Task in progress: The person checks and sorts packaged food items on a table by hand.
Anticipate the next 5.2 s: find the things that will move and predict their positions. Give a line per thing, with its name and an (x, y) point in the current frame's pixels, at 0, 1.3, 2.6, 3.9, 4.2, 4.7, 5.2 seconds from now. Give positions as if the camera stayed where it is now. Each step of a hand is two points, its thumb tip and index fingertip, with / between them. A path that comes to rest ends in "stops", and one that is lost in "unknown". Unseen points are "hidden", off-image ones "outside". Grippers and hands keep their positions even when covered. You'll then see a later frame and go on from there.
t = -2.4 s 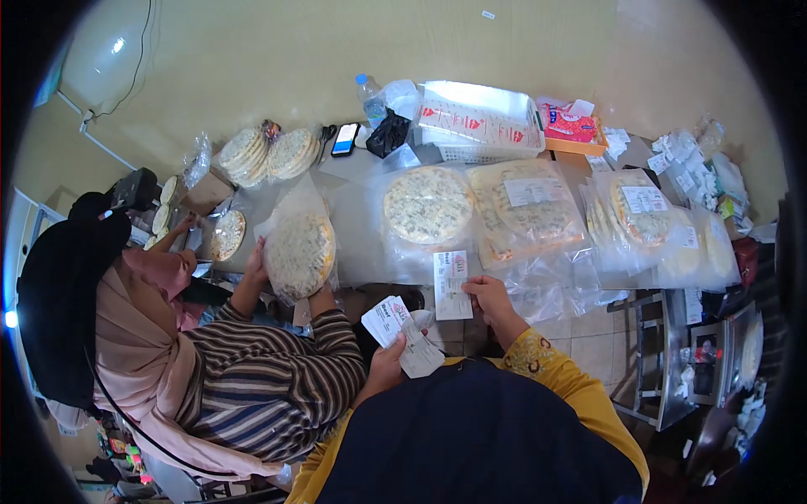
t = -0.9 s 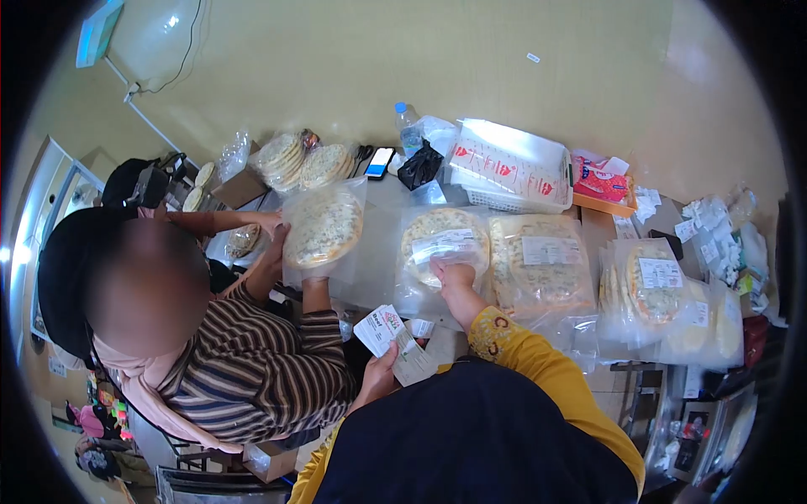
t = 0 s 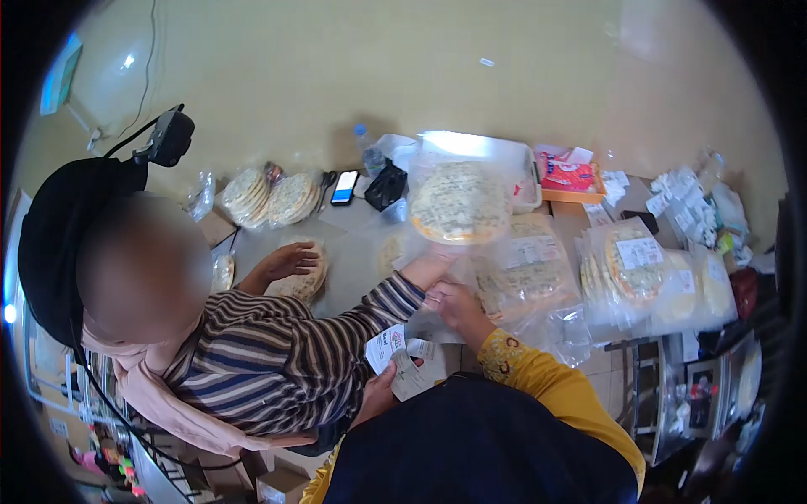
stack of white printed labels: (401, 359) (391, 376) (406, 364) (385, 362) (397, 351) (438, 324) (451, 329)
white printed label: hidden (426, 259) (426, 259) (511, 234) (543, 258) stops
bagged pizza: (396, 256) (396, 256) (396, 256) (517, 241) (534, 259) (528, 262) (528, 262)
bagged pizza: (460, 204) (502, 238) (468, 141) (459, 174) stops
strip of small white stickers: (420, 349) (420, 349) (420, 349) (420, 349) (420, 349) (420, 349) (469, 318)
left hand: (389, 362)/(408, 356) (389, 381)/(406, 369) (408, 365)/(414, 349) (380, 362)/(397, 346) (394, 352)/(412, 338) (433, 321)/(444, 304) (447, 328)/(460, 308)
right hand: (435, 288)/(430, 281) (525, 261)/(531, 264) (490, 105)/(485, 109) (565, 235)/(550, 228) (583, 265)/(574, 260) (543, 283)/(540, 269) (497, 315)/(492, 307)

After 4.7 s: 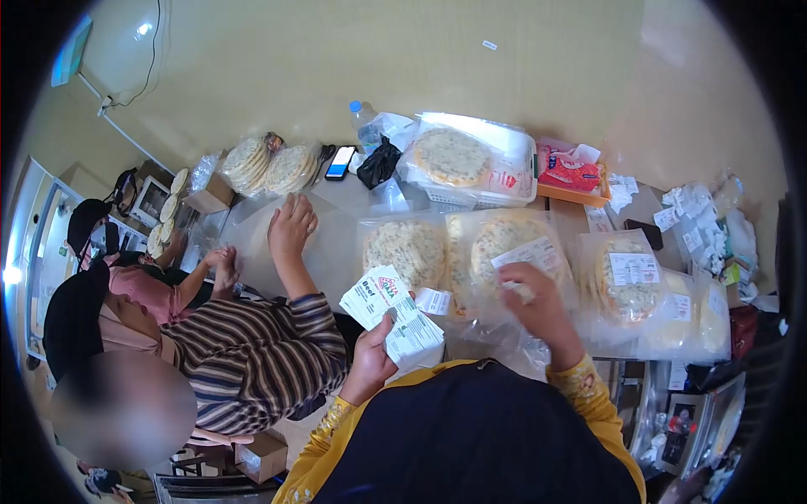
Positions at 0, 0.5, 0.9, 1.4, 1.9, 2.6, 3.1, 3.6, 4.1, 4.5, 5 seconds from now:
stack of white printed labels: (392, 316) (401, 325) (410, 328) (398, 340) (387, 350) (386, 344) (357, 324) (348, 322) (350, 338) (351, 352) (341, 365)
strip of small white stickers: (432, 301) (445, 313) hidden hidden hidden hidden hidden hidden hidden hidden hidden
left hand: (385, 314)/(403, 297) (394, 324)/(415, 304) (406, 321)/(431, 310) (396, 330)/(419, 319) (382, 338)/(407, 327) (380, 333)/(406, 321) (345, 321)/(378, 308) (328, 332)/(373, 320) (336, 337)/(370, 333) (350, 356)/(370, 346) (338, 361)/(357, 353)
right hand: (506, 291)/(505, 277) (452, 318)/(448, 308) (451, 320)/(445, 311) (436, 345)/(431, 342) (430, 351)/(423, 346) (424, 351)/(421, 348) (370, 341)/(374, 336) (351, 345)/(358, 341) (360, 353)/(372, 343) (368, 355)/(373, 345) (397, 349)/(400, 346)

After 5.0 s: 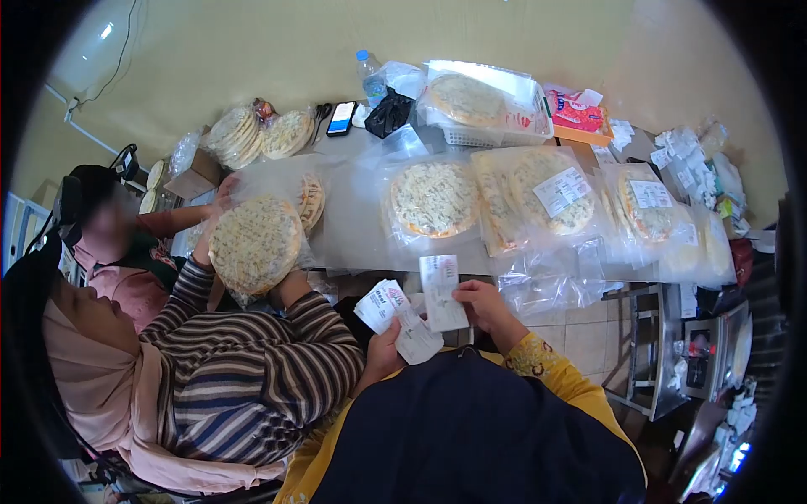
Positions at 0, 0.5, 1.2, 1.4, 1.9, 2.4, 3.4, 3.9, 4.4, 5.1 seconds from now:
stack of white printed labels: (397, 321) (385, 327) (374, 315) (375, 313) (380, 303) (428, 275) (474, 261) (461, 287) (435, 288) (419, 308)
bagged pizza: (432, 199) (432, 199) (432, 199) (433, 194) (466, 176) (562, 177) (561, 185) stops
white printed label: (443, 292) (447, 242) (435, 192) (435, 192) hidden hidden (550, 156) stops
strip of small white stickers: hidden hidden hidden hidden (408, 277) (408, 277) (495, 267) (489, 306) hidden hidden
left hand: (393, 317)/(411, 305) (379, 323)/(394, 309) (371, 314)/(389, 302) (369, 310)/(388, 298) (371, 299)/(390, 282) (418, 268)/(432, 253) (472, 252)/(487, 242) (453, 269)/(477, 270) (417, 282)/(458, 269) (406, 305)/(436, 297)
right hand: (453, 293)/(455, 290) (458, 248)/(462, 249) (435, 204)/(437, 205) (443, 226)/(438, 217) (478, 141)/(465, 139) (599, 154)/(583, 145) (518, 250)/(509, 239) (504, 285)/(504, 281) (451, 296)/(450, 293) (435, 320)/(447, 304)

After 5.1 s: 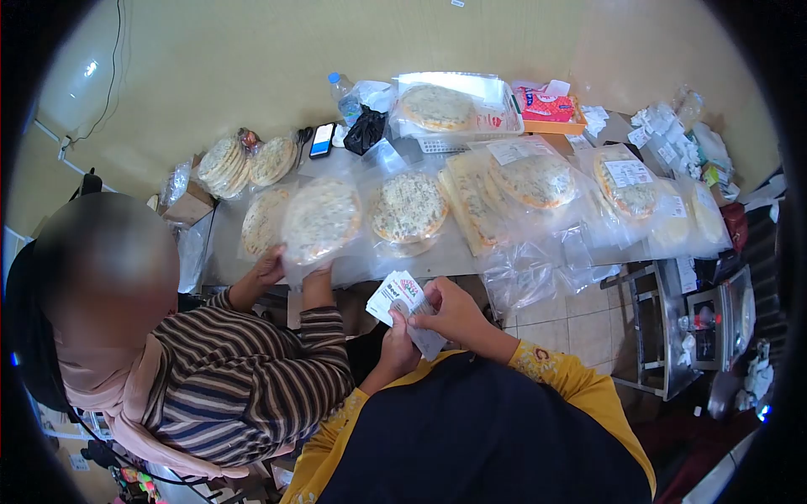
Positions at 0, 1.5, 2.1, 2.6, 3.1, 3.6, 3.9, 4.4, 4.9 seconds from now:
stack of white printed labels: (403, 309) (391, 306) (386, 317) (385, 315) (386, 311) (392, 298) (397, 293) (400, 295) (389, 305)
bagged pizza: (320, 219) (320, 219) (320, 219) (320, 219) (320, 219) (415, 186) stops
white printed label: hidden (431, 291) (430, 234) (412, 207) (411, 206) (417, 193) stops
left hand: (390, 307)/(420, 297) (403, 311)/(406, 302) (391, 319)/(393, 311) (389, 322)/(393, 318) (391, 315)/(394, 311) (397, 303)/(398, 300) (403, 297)/(403, 294) (405, 298)/(406, 297) (392, 309)/(395, 306)
right hand: (418, 317)/(429, 301) (440, 286)/(438, 289) (441, 236)/(439, 239) (416, 209)/(414, 214) (416, 211)/(423, 205) (423, 196)/(425, 203) (423, 196)/(423, 207) (423, 194)/(420, 204) (439, 211)/(433, 210)

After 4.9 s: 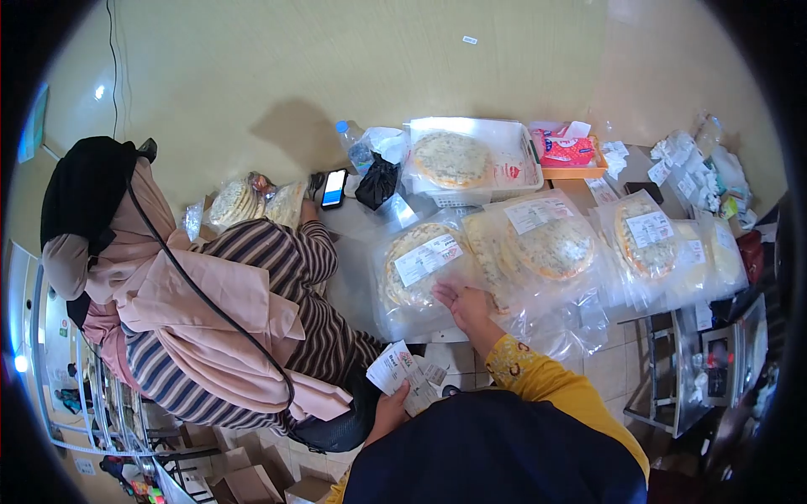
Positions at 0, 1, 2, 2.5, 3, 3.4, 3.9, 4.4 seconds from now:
stack of white printed labels: (401, 375) (421, 362) (473, 284) (472, 245) (483, 266) (479, 272) (461, 305) (426, 365)
bagged pizza: (422, 266) (516, 236) (546, 237) (528, 247) (527, 246) (529, 242) stops
white printed label: (427, 258) hidden (540, 205) (524, 212) (518, 211) (525, 206) (532, 207) (532, 207)
left hand: (404, 381)/(408, 375) (425, 369)/(432, 355) (480, 292)/(476, 283) (486, 258)/(481, 253) (491, 277)/(482, 259) (489, 282)/(485, 273) (465, 302)/(470, 293) (422, 361)/(437, 349)
right hand: (453, 280)/(447, 277) (548, 173)/(527, 175) (572, 197)/(586, 207) (566, 215)/(561, 224) (569, 203)/(570, 217) (577, 257)/(582, 276) (593, 263)/(595, 267) (469, 359)/(467, 348)

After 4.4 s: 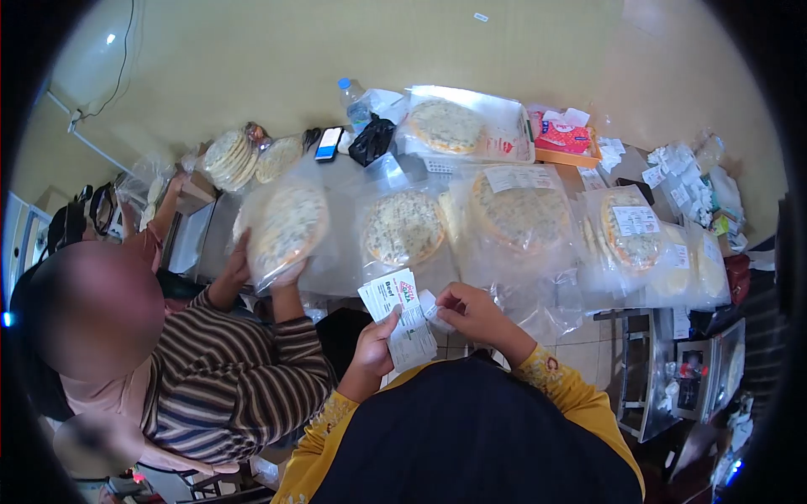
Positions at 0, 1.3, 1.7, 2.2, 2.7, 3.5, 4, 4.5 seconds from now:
stack of white printed labels: (398, 318) (396, 347) (410, 305) (413, 292) (389, 326) (357, 344) (347, 344) (351, 337)
white printed label: hidden hidden hidden hidden hidden (397, 328) (415, 263) (404, 219)
strip of small white stickers: (435, 310) (433, 359) hidden hidden hidden hidden hidden hidden
left hand: (394, 312)/(410, 302) (382, 331)/(416, 328) (394, 303)/(429, 298) (403, 299)/(432, 294) (379, 324)/(400, 317) (361, 348)/(371, 338) (347, 348)/(358, 342) (350, 341)/(362, 338)
right hand: (442, 314)/(441, 303) (437, 345)/(433, 341) (425, 323)/(426, 319) (427, 313)/(430, 311) (408, 328)/(415, 321) (407, 327)/(411, 326) (423, 271)/(427, 272) (403, 227)/(408, 228)

